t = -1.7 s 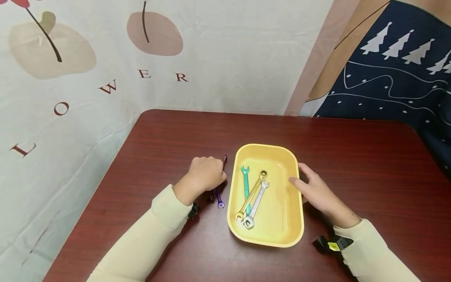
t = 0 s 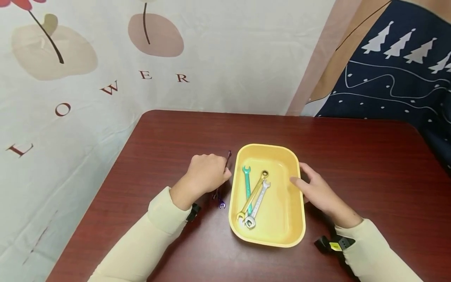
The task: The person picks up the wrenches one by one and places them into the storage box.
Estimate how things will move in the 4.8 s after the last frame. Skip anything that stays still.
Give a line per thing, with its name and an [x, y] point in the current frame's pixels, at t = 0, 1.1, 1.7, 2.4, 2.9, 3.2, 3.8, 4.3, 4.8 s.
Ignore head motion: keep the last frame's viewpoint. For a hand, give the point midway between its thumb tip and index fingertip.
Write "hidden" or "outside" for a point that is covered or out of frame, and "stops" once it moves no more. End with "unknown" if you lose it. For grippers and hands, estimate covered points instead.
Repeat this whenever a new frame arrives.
rose-gold wrench: [223, 175] [227, 177] [232, 182] [239, 183] [245, 186] [247, 188] [250, 189] stops
left hand: [214, 173] [219, 174] [224, 178] [229, 180] [236, 183] [238, 183] [242, 185] stops

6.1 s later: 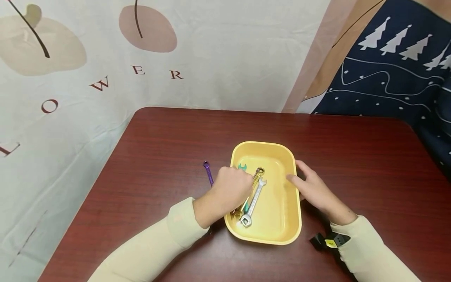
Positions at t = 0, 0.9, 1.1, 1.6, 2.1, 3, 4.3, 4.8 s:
left hand: [238, 187] [237, 185] [238, 185] [243, 185] [241, 174] [216, 159] [204, 167] [204, 171]

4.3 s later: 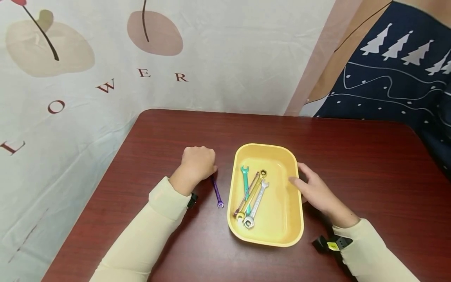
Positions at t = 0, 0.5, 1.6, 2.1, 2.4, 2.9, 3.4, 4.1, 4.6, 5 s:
purple wrench: [215, 186] [215, 186] [215, 184] [216, 185] [216, 185] [214, 184] [215, 184] [218, 180] [222, 174] [225, 172]
left hand: [207, 168] [207, 172] [211, 175] [212, 178] [212, 179] [211, 177] [211, 177] [212, 172] [215, 167] [217, 166]

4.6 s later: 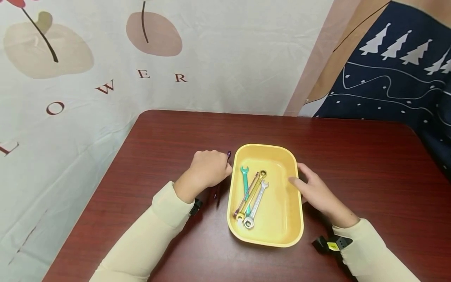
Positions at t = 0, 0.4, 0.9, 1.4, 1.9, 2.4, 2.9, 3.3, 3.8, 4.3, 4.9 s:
purple wrench: [222, 175] [224, 173] [227, 175] [234, 178] [239, 183] [249, 184] [255, 186] [264, 190] [264, 196] [264, 196] [263, 199]
left hand: [214, 168] [217, 167] [220, 168] [225, 171] [232, 175] [242, 175] [248, 178] [257, 182] [259, 189] stops

